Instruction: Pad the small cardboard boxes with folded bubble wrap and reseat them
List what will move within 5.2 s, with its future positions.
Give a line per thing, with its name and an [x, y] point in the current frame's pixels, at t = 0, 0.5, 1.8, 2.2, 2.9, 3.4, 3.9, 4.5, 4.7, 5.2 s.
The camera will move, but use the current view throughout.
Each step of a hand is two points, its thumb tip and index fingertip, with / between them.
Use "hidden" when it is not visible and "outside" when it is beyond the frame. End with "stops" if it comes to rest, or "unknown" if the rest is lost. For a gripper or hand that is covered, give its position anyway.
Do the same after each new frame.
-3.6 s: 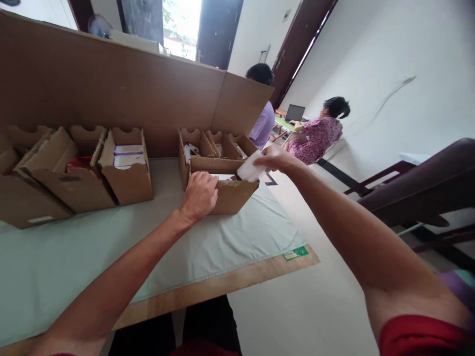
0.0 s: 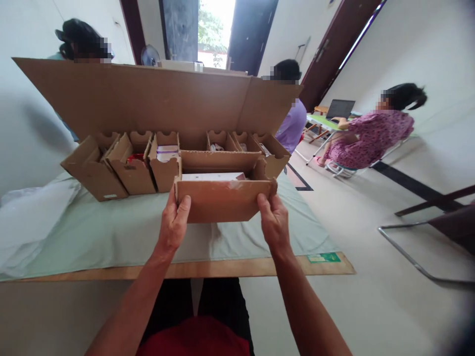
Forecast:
cardboard box with white and brown packet: [222, 190] [199, 187] [186, 206] [186, 203] [198, 179] [196, 176] [198, 161] [194, 151] stops
left hand: [184, 193]/[182, 178] [182, 201]/[171, 181] [186, 254]/[163, 231] [183, 239]/[167, 225] [190, 213]/[187, 204] [187, 207]/[185, 197] [194, 184]/[188, 174] [190, 178]/[183, 166] [175, 162]/[170, 146] [172, 190]/[174, 190]
right hand: [258, 189]/[252, 183] [231, 202]/[238, 181] [216, 202]/[220, 178] [212, 207]/[210, 196] [218, 192]/[211, 187] [215, 184]/[207, 182] [207, 198]/[207, 190] [208, 202]/[204, 198] [207, 201]/[204, 198] [210, 198]/[206, 196]

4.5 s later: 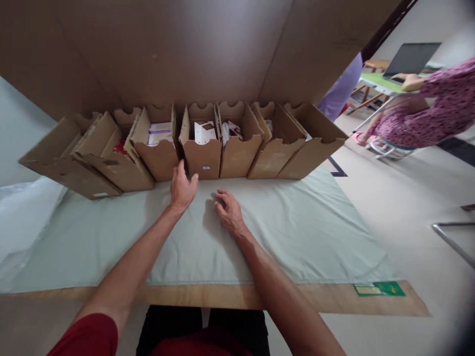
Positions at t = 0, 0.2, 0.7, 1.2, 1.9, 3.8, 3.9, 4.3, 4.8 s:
cardboard box with purple and white packs: [157, 144] [157, 144] [152, 174] [129, 216] [228, 201] [225, 182] [223, 179] [243, 178] [243, 178]
bubble wrap piece: hidden hidden hidden hidden hidden [63, 322] [80, 315] [100, 304] [93, 311]
left hand: [192, 173]/[183, 157] [170, 153]/[160, 132] [161, 199]/[165, 198] [94, 275]/[54, 253] [196, 217]/[189, 184] [11, 330]/[27, 334] [25, 330]/[46, 332] [56, 316]/[65, 330] [79, 298]/[81, 313]
right hand: [215, 203]/[211, 198] [214, 202]/[211, 198] [218, 199]/[214, 196] [199, 206]/[202, 183] [243, 231]/[264, 211] [238, 206]/[249, 201] [244, 206]/[249, 203] [178, 230]/[173, 204] [194, 240]/[187, 203]

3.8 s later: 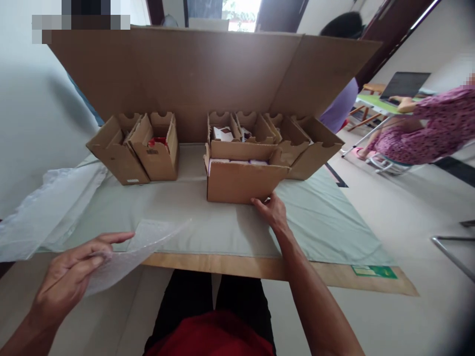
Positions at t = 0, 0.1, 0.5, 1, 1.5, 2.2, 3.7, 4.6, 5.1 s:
cardboard box with purple and white packs: [243, 175] [242, 173] [262, 171] stops
bubble wrap piece: [134, 257] [143, 255] [151, 255] [158, 248] [207, 209] [216, 232] [224, 238] [223, 234] [223, 233]
left hand: [106, 253]/[111, 260] [115, 254]/[121, 263] [135, 247]/[136, 262] [151, 237]/[148, 250] [169, 192]/[172, 193] [195, 227]/[204, 218] [193, 242]/[192, 245] [197, 229]/[198, 214] [221, 243]/[222, 225]
right hand: [253, 198]/[261, 195] [258, 197]/[262, 197] [201, 213]/[197, 191] [219, 218]/[213, 189] [244, 202]/[244, 202] [243, 233]/[236, 223] [251, 263]/[250, 250] [252, 238]/[257, 227] [229, 242]/[229, 225]

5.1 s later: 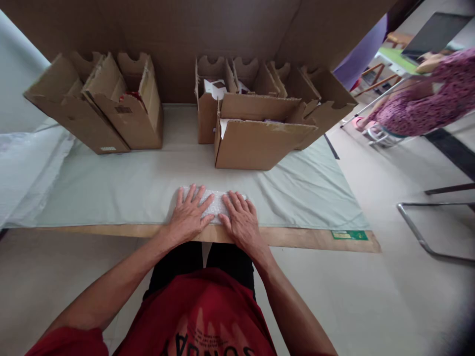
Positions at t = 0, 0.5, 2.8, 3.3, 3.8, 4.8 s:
cardboard box with purple and white packs: [261, 133] [261, 133] [261, 133] [261, 133] [260, 139] [230, 138]
bubble wrap piece: [214, 205] [213, 208] [271, 114] [176, 52] stops
left hand: [212, 214]/[213, 196] [182, 196]/[177, 188] [236, 118]/[239, 120] [204, 139]/[201, 131] unknown
right hand: [220, 213]/[221, 196] [239, 203]/[241, 190] [287, 117]/[278, 122] [329, 143]/[322, 139] [277, 150]/[282, 136] [266, 162]/[274, 143]

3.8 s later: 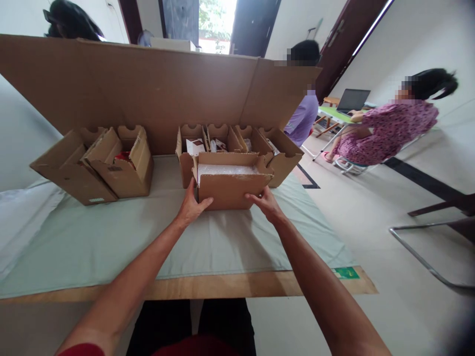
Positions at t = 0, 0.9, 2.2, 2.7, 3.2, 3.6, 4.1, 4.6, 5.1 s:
cardboard box with purple and white packs: [231, 183] [195, 192] [144, 216] [142, 207] [153, 185] [161, 167] [165, 156] stops
right hand: [245, 193]/[250, 180] [225, 210]/[234, 192] [179, 202]/[174, 182] [174, 190]/[173, 169] [173, 198]/[172, 189] [178, 219]/[175, 210] [179, 220]/[174, 214] [180, 219]/[175, 215] [180, 217]/[176, 214]

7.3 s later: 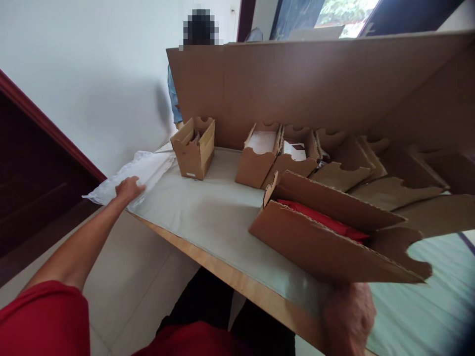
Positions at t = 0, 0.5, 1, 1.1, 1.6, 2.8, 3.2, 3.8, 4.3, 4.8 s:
cardboard box with red packets: [334, 229] [331, 230] [328, 230] [321, 231] [313, 224] [364, 222] stops
bubble wrap piece: [137, 178] [130, 181] [153, 226] [158, 240] [238, 247] [253, 281] [257, 256] [257, 256] [261, 267] [262, 266]
left hand: [144, 185]/[140, 181] [124, 166]/[125, 169] [164, 207]/[159, 215] [170, 221]/[162, 229] [251, 234]/[247, 238] [261, 251]/[241, 247] [233, 220]/[232, 217] [300, 299]/[308, 293] [301, 311]/[306, 302] [307, 269]/[306, 274]

